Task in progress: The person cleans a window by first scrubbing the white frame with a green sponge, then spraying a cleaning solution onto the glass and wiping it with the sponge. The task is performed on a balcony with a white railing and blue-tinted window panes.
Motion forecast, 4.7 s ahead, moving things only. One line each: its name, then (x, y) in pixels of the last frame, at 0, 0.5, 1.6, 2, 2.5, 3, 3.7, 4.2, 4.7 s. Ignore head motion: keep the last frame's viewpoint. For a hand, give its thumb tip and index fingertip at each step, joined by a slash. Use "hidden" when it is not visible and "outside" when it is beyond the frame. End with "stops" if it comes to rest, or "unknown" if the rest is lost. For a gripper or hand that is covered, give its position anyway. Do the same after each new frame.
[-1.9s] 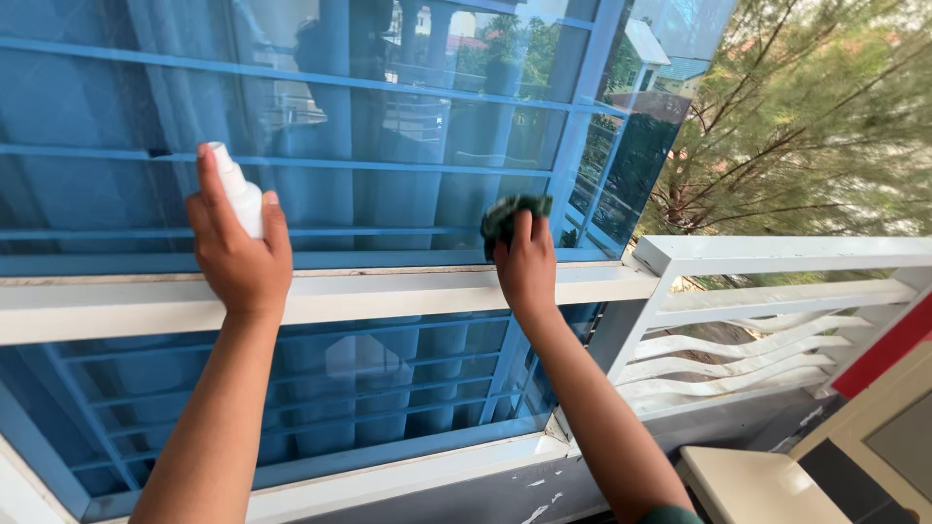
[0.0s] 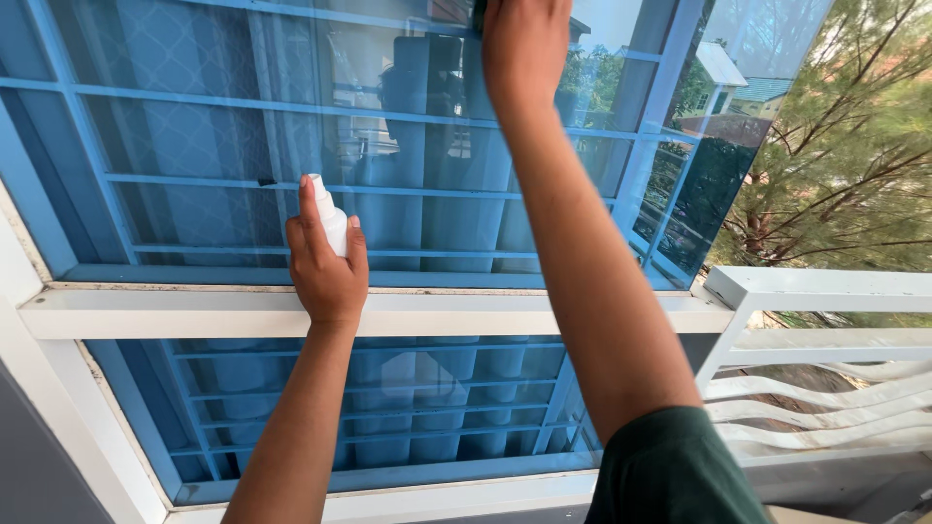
dark green cleaning cloth (sponge): (482, 12) (470, 258) (430, 253) (415, 251) (654, 240) (511, 241) (700, 253) (507, 199) (559, 213)
right hand: (495, 22)/outside (456, 277)/(468, 258) unknown

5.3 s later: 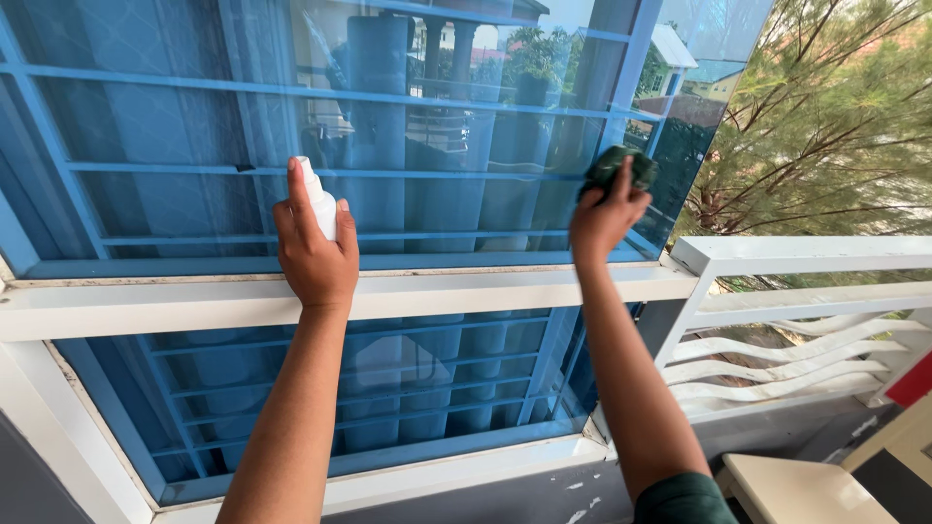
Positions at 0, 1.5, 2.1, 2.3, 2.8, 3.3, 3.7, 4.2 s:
dark green cleaning cloth (sponge): (617, 173) (627, 119) (408, 118) (466, 113) (699, 131) (669, 126) (521, 56) (388, 65)
right hand: (599, 196)/(629, 157) (603, 149)/(634, 109) (410, 160)/(401, 102) (468, 154)/(462, 101) (675, 150)/(704, 111) (649, 147)/(683, 113) (507, 94)/(527, 35) (400, 116)/(378, 48)

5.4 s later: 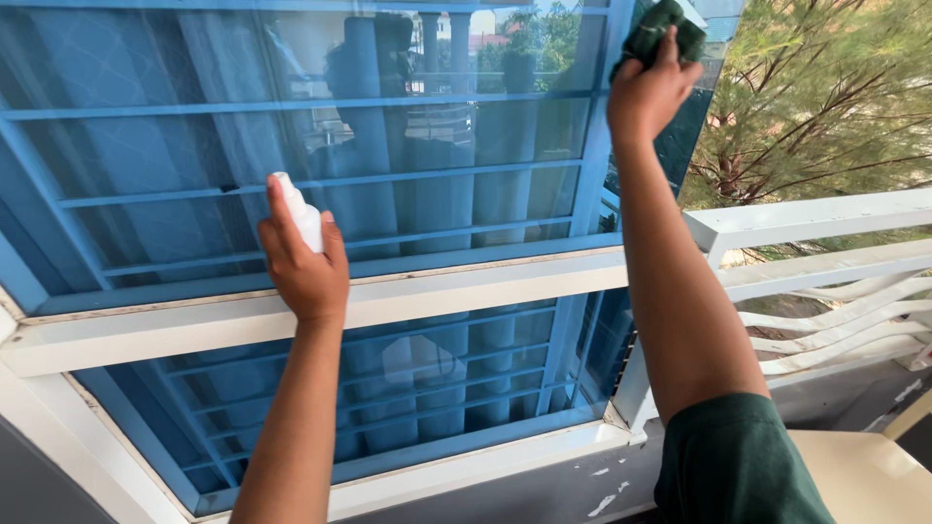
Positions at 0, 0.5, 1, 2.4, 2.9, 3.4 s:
small white spray bottle: (300, 218) (297, 212) (291, 213) (285, 216) stops
dark green cleaning cloth (sponge): (660, 36) (409, 16) (450, 30) outside hidden hidden
left hand: (326, 212)/(267, 177) (320, 207)/(262, 175) (315, 206)/(257, 176) (311, 210)/(253, 179) (306, 209)/(246, 174) (301, 217)/(253, 190)
right hand: (645, 66)/(681, 25) (410, 33)/outside (459, 47)/(459, 3) (367, 11)/outside (428, 14)/(418, 8) outside

